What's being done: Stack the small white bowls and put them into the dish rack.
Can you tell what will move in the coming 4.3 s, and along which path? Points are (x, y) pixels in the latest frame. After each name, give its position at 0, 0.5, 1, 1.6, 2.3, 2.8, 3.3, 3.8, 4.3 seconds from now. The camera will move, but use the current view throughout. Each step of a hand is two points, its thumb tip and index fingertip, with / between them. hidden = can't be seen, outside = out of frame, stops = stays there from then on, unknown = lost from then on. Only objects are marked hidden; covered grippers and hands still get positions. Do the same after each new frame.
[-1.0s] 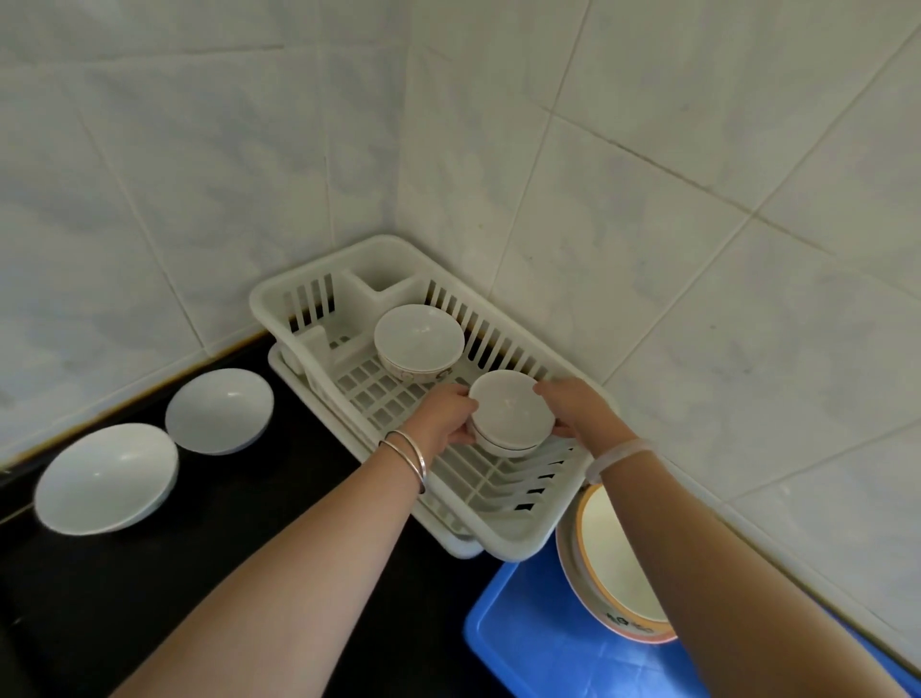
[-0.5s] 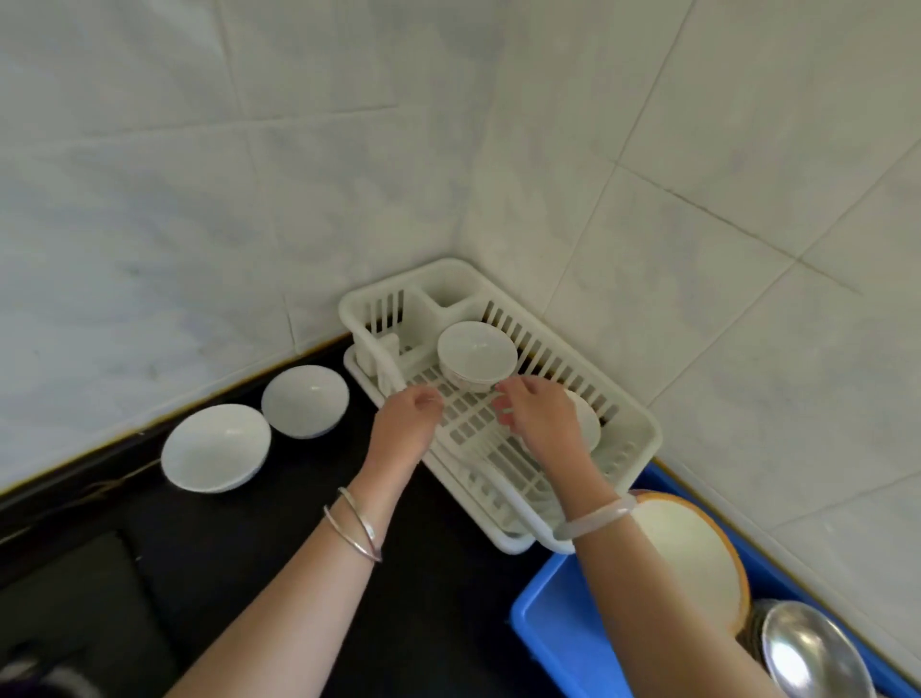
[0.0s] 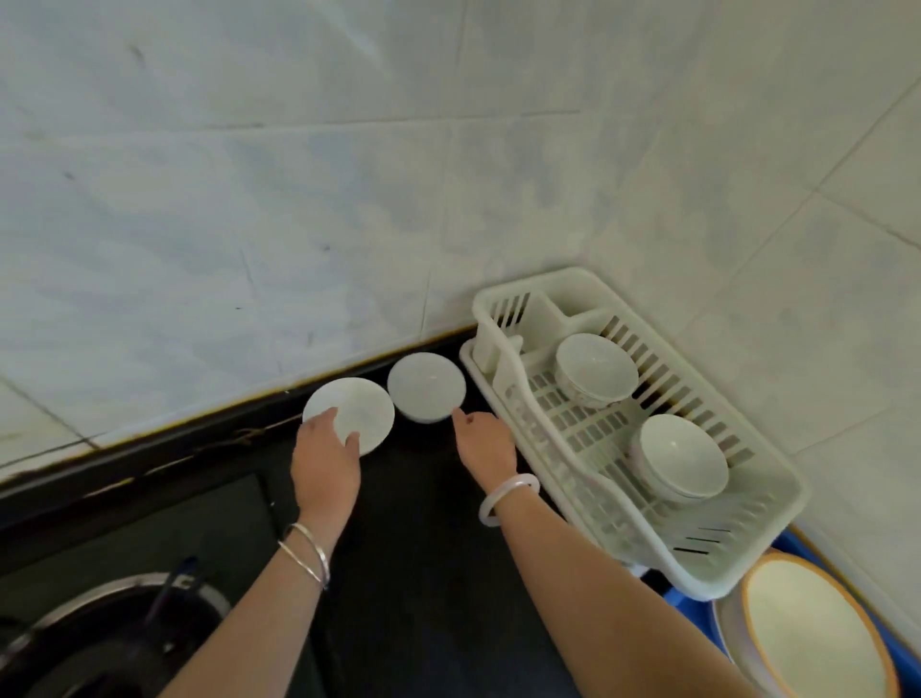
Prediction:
small white bowl: (426, 387) (425, 387) (379, 379) (347, 409) (386, 405) (595, 375) (609, 424) (598, 430) (603, 431)
small white bowl: (350, 414) (347, 417) (345, 421) (348, 430) (386, 421) (590, 389) (602, 435) (595, 439) (600, 442)
left hand: (351, 432)/(330, 409) (314, 437)/(302, 415) (311, 432)/(307, 416) (304, 421)/(308, 418) (341, 409)/(342, 393) (547, 362)/(545, 351) (573, 404)/(582, 397) (565, 404)/(578, 404) (580, 385)/(573, 398)
right hand: (463, 409)/(463, 430) (445, 414)/(439, 419) (415, 393)/(410, 395) (388, 412)/(393, 417) (423, 378)/(416, 394) (646, 356)/(630, 373) (647, 426)/(637, 441) (633, 436)/(625, 453) (654, 439)/(633, 449)

